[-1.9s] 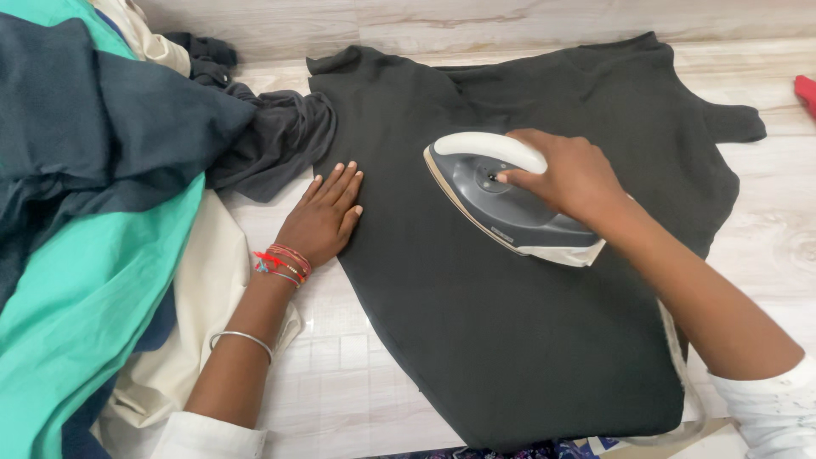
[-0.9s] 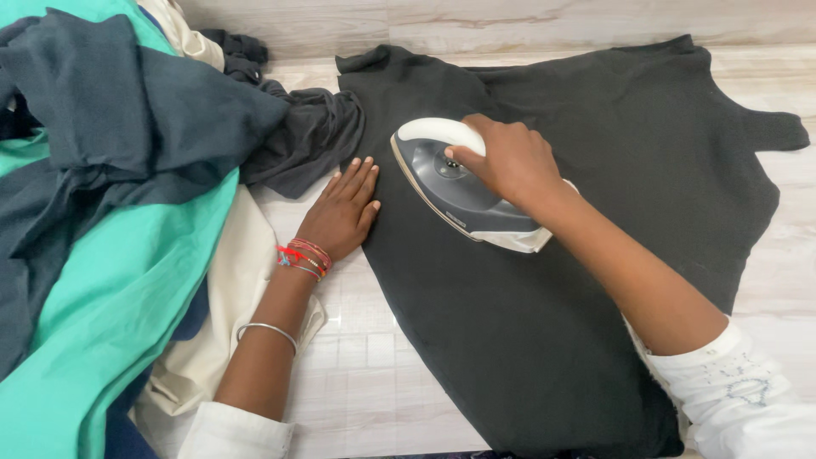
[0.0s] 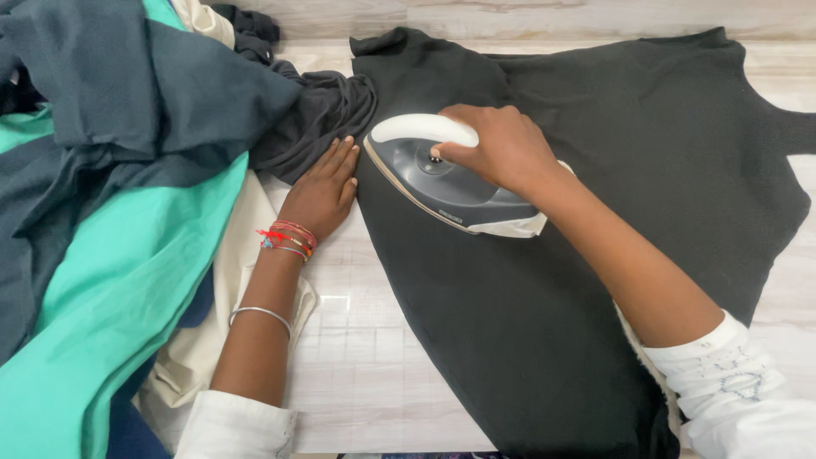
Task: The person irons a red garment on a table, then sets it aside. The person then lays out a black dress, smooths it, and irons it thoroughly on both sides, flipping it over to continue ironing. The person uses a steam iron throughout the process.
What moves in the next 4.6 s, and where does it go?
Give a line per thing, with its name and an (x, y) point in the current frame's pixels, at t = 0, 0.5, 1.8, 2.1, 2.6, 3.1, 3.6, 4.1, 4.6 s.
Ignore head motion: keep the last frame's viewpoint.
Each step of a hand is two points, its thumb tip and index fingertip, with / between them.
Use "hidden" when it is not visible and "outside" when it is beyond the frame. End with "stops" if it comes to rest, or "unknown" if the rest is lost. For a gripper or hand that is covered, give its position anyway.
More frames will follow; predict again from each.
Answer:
grey and white steam iron: (455, 176) (475, 185) (591, 181) (648, 164) (771, 186) (783, 186) (702, 155) (727, 143) (750, 157)
black sleeveless dress: (571, 265) (571, 265) (571, 265) (577, 232) (609, 237) (611, 232) (641, 246) (634, 247) (633, 242)
left hand: (352, 180)/(354, 144) (359, 183)/(351, 146) (353, 187)/(353, 146) (364, 201)/(364, 161) (439, 309)/(422, 252) (623, 407)/(618, 328) (613, 232)/(589, 214) (417, 180)/(384, 147) (372, 132)/(362, 112)
right hand: (436, 155)/(440, 125) (461, 168)/(463, 134) (590, 162)/(596, 121) (645, 132)/(663, 99) (774, 159)/(789, 139) (785, 153)/outside (705, 119)/(725, 99) (724, 109)/(756, 92) (760, 119)/(782, 103)

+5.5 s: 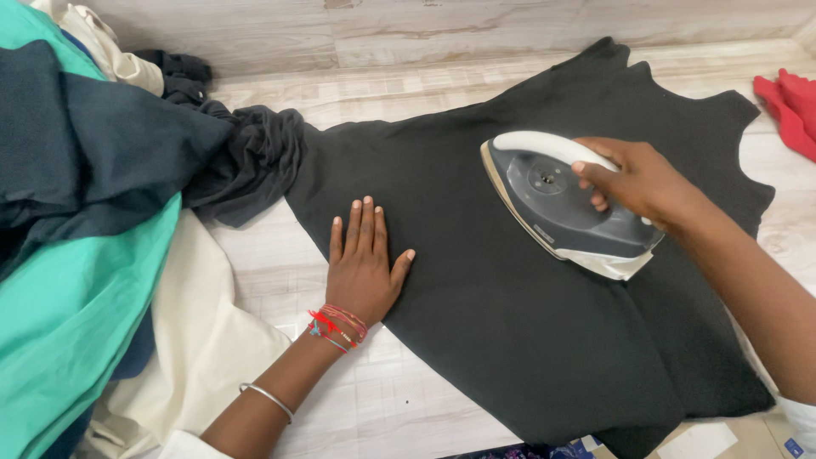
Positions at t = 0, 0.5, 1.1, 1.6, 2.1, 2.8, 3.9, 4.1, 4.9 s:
grey and white steam iron: (570, 204) (551, 191) (508, 167) (489, 165) (459, 179) (458, 188) (516, 232) (477, 244) (424, 219)
black sleeveless dress: (542, 261) (537, 259) (542, 254) (542, 254) (542, 254) (542, 254) (572, 301) (586, 270) (530, 269)
left hand: (410, 249)/(374, 207) (349, 219)/(304, 182) (337, 222)/(288, 185) (332, 231)/(280, 183) (329, 233)/(277, 184) (343, 235)/(293, 185) (559, 393)/(558, 315) (565, 399)/(565, 323) (446, 336)/(464, 288)
right hand: (571, 172)/(569, 151) (552, 156)/(549, 141) (502, 134)/(503, 123) (487, 137)/(484, 114) (452, 154)/(447, 135) (453, 164)/(446, 137) (517, 207)/(511, 174) (476, 222)/(468, 188) (421, 202)/(411, 171)

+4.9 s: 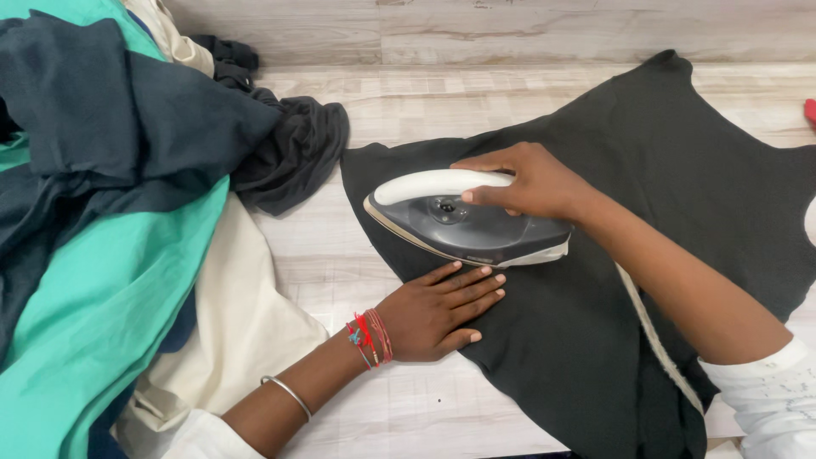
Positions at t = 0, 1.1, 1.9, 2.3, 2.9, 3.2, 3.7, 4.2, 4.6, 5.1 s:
grey and white steam iron: (467, 218) (433, 186) (455, 189) (500, 183) (517, 210) (554, 187) (583, 180) (608, 184) (616, 195) (689, 212)
black sleeveless dress: (599, 268) (599, 268) (599, 268) (599, 268) (599, 268) (599, 268) (595, 263) (597, 259) (568, 272) (526, 276)
left hand: (480, 337)/(501, 290) (480, 330)/(500, 290) (377, 218)/(355, 175) (376, 224)/(352, 179) (376, 222)/(343, 178) (375, 224)/(339, 178) (371, 231)/(331, 179) (359, 238)/(325, 181) (300, 254)/(281, 192) (389, 232)/(359, 183)
right hand: (466, 200)/(456, 169) (420, 161)/(425, 133) (442, 160)/(448, 133) (492, 151)/(498, 125) (515, 187)/(515, 155) (551, 158)/(558, 133) (582, 149)/(590, 128) (611, 154)/(618, 131) (624, 160)/(628, 141) (700, 176)/(705, 161)

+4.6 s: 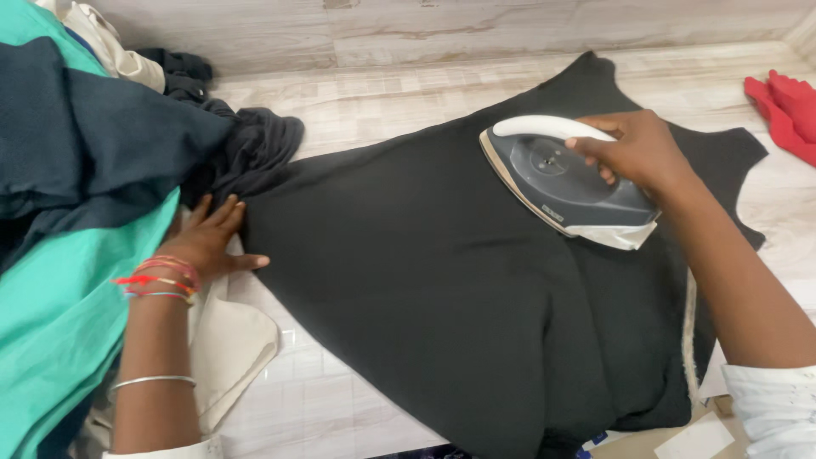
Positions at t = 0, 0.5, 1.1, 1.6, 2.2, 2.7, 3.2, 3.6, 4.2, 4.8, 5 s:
grey and white steam iron: (570, 182) (638, 194) (627, 182) (571, 174) (567, 140) (571, 126) (598, 108) (600, 111) (672, 143) (685, 225) (694, 206)
black sleeveless dress: (529, 261) (492, 270) (483, 277) (470, 254) stops
left hand: (267, 265)/(243, 204) (353, 236)/(319, 189) (377, 231)/(337, 187) (444, 187)/(407, 154) (445, 188)/(407, 154) (445, 187)/(405, 153) (445, 187)/(405, 153) (442, 188)/(403, 154) (439, 188)/(400, 155) (576, 323)/(588, 269) (566, 325)/(578, 271)
right hand: (573, 148)/(576, 130) (644, 159)/(649, 145) (628, 142)/(632, 129) (569, 130)/(579, 106) (568, 105)/(575, 80) (577, 89)/(583, 66) (604, 66)/(619, 47) (603, 71)/(618, 48) (682, 104)/(697, 81) (698, 190)/(706, 160) (705, 167)/(719, 143)

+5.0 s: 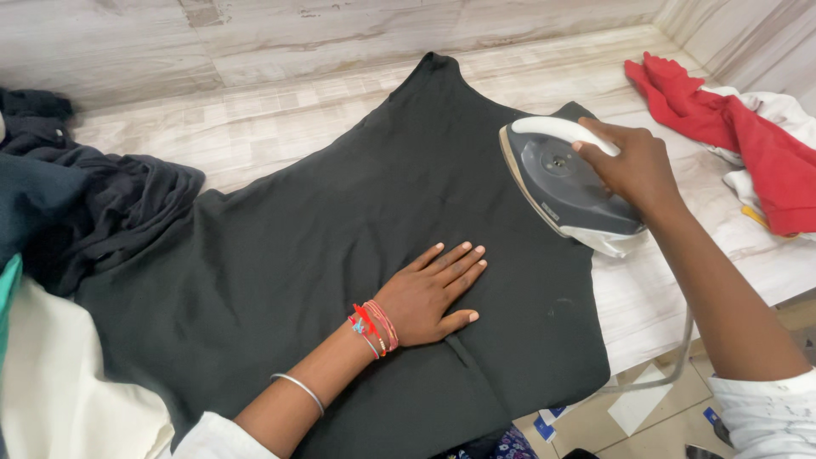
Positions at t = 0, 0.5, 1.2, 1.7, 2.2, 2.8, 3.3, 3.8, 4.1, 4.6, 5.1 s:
grey and white steam iron: (574, 184) (587, 163) (596, 160) (577, 158) (546, 136) (490, 118) (472, 108) (451, 119) (466, 146) (519, 156) (571, 178)
left hand: (476, 315)/(481, 261) (479, 314)/(483, 261) (475, 314)/(480, 261) (474, 313)/(479, 260) (472, 314)/(476, 261) (469, 307)/(472, 252) (341, 202)/(303, 166) (338, 204)/(302, 165) (332, 204)/(299, 164) (329, 205)/(297, 163) (318, 203)/(285, 163)
right hand: (576, 148)/(586, 123) (592, 130)/(597, 104) (606, 127)/(609, 104) (585, 126)/(589, 101) (543, 103)/(555, 79) (490, 85)/(496, 61) (473, 76)/(477, 48) (444, 88)/(447, 63) (467, 118)/(460, 90) (522, 130)/(518, 101) (576, 149)/(575, 120)

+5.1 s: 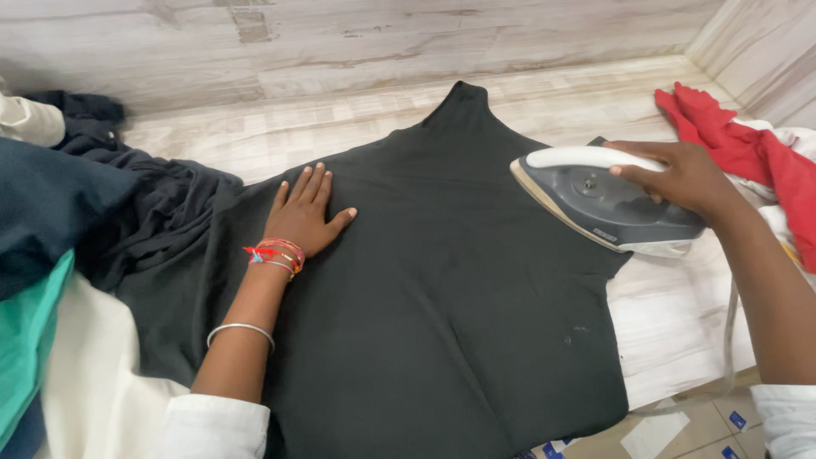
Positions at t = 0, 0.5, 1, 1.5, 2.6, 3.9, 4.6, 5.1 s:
grey and white steam iron: (607, 200) (617, 211) (625, 203) (629, 187) (733, 189) (670, 277) (656, 250) (596, 276)
black sleeveless dress: (395, 287) (419, 262) (408, 233) (402, 254) (431, 239) (421, 260) (427, 248) (414, 260)
left hand: (354, 209)/(325, 169) (468, 209)/(457, 169) (441, 145)/(419, 107) (362, 266)/(352, 213) (587, 221)/(574, 175) (500, 170)/(483, 134) (570, 367)/(580, 301) (573, 428)/(594, 362)
right hand: (614, 172)/(613, 143) (627, 180)/(634, 150) (622, 172)/(630, 143) (628, 150)/(645, 127) (760, 157)/(785, 120) (685, 250)/(704, 219) (665, 222)/(680, 188) (600, 252)/(601, 215)

